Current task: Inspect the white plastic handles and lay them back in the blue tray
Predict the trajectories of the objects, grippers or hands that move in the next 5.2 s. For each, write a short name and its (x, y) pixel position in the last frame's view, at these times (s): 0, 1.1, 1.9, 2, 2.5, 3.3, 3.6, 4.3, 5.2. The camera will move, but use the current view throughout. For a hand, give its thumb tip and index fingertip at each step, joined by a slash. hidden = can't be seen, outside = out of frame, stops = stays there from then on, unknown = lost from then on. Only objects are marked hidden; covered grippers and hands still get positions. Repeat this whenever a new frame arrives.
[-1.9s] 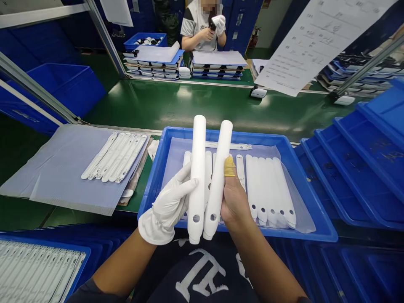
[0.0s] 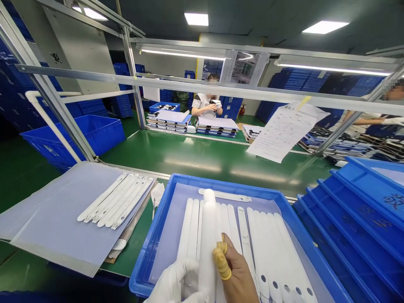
white plastic handle: (207, 257) (204, 268) (182, 268) (185, 267) (187, 268) (183, 277) (183, 280) (160, 210) (105, 188)
white plastic handle: (213, 236) (207, 238) (169, 239) (170, 238) (170, 235) (178, 240) (181, 244) (155, 227) (157, 220)
left hand: (203, 286)/(202, 270) (188, 249)/(201, 262) (181, 202)/(178, 233) (181, 205)/(176, 244) (189, 228)/(187, 238) (190, 239)/(189, 242) (190, 243)/(190, 246) (163, 230)/(165, 236) (104, 186)/(98, 184)
right hand: (212, 241)/(201, 250) (209, 252)/(199, 264) (191, 250)/(185, 267) (192, 250)/(187, 268) (192, 254)/(181, 270) (193, 264)/(184, 270) (193, 266)/(184, 272) (186, 209)/(184, 208) (170, 225)/(168, 214)

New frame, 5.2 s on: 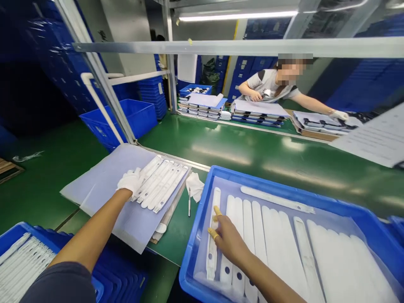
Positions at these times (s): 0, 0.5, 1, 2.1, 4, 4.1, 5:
white plastic handle: (213, 233) (234, 231) (234, 231) (234, 231) hidden (211, 230) (178, 256)
white plastic handle: (227, 240) (225, 243) (225, 241) (245, 282) hidden (217, 222) (201, 240)
white plastic handle: (239, 244) (239, 244) (239, 253) (301, 218) (255, 246) (259, 247) (226, 233)
left hand: (145, 174)/(139, 171) (230, 240)/(232, 225) (233, 217)/(232, 228) (254, 254)/(256, 254) unknown
right hand: (212, 228)/(208, 214) (248, 240)/(239, 225) (237, 235)/(235, 226) (281, 205)/(274, 202) (237, 229)/(237, 225) (240, 229)/(241, 225) (214, 231)/(216, 224)

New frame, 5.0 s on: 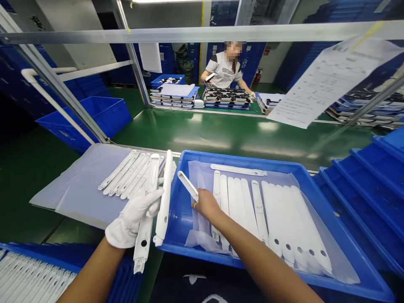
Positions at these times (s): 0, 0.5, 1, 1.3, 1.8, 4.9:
white plastic handle: (147, 214) (164, 211) (180, 208) (182, 207) (181, 203) (196, 205)
white plastic handle: (164, 199) (178, 203) (192, 206) (199, 188) (188, 197) (215, 231)
white plastic handle: (197, 198) (193, 209) (245, 219) (251, 229) (251, 232) (252, 236)
right hand: (190, 201)/(193, 195) (176, 204)/(180, 203) (237, 184)/(237, 188) (243, 202)/(247, 200) (246, 199)/(241, 198) (257, 222)/(232, 225)

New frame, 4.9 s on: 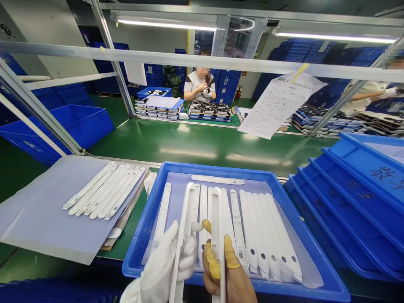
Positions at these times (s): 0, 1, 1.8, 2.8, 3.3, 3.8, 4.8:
white plastic handle: (182, 244) (187, 246) (186, 239) (184, 234) (195, 242) (195, 245) (169, 219)
white plastic handle: (217, 246) (201, 245) (201, 236) (203, 231) (212, 240) (208, 242) (181, 218)
left hand: (181, 219)/(200, 227) (191, 216)/(195, 198) (188, 210)/(194, 197) (188, 218)/(191, 204) (192, 252)/(201, 231) (192, 244)/(203, 233) (176, 206)/(176, 198)
right hand: (221, 231)/(201, 236) (204, 201)/(191, 201) (203, 195)/(193, 196) (209, 201)/(201, 193) (212, 240)/(209, 218) (205, 246)/(205, 224) (175, 204)/(177, 198)

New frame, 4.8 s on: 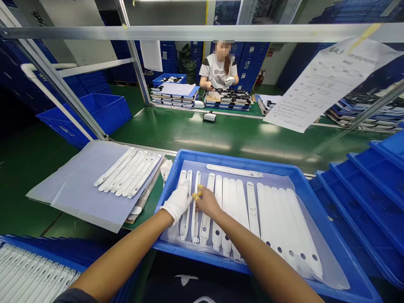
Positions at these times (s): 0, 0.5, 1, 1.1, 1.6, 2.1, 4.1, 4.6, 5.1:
white plastic handle: (207, 209) (207, 209) (207, 209) (207, 209) (206, 210) (191, 204) (208, 208) (226, 226) (217, 235)
white plastic handle: (217, 212) (217, 212) (217, 212) (217, 212) (218, 214) (215, 210) (244, 229) (250, 221) (241, 237)
left hand: (192, 194)/(192, 186) (194, 199)/(195, 192) (196, 205)/(197, 200) (203, 213)/(207, 206) (213, 207)/(211, 197) (195, 182)/(195, 181) (213, 189)/(210, 189) (214, 227)/(229, 220) (212, 202)/(212, 205)
right hand: (192, 193)/(194, 187) (196, 225)/(191, 209) (198, 242)/(192, 232) (199, 244)/(192, 237) (225, 207)/(220, 199) (209, 201)/(210, 194) (261, 225)/(223, 224) (227, 225)/(223, 208) (223, 221)/(215, 212)

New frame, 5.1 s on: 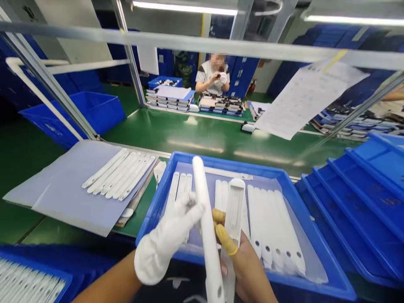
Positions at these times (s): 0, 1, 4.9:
white plastic handle: (208, 231) (213, 218) (194, 209)
white plastic handle: (232, 236) (230, 251) hidden
left hand: (205, 203)/(205, 206) (216, 218)/(214, 185) unknown

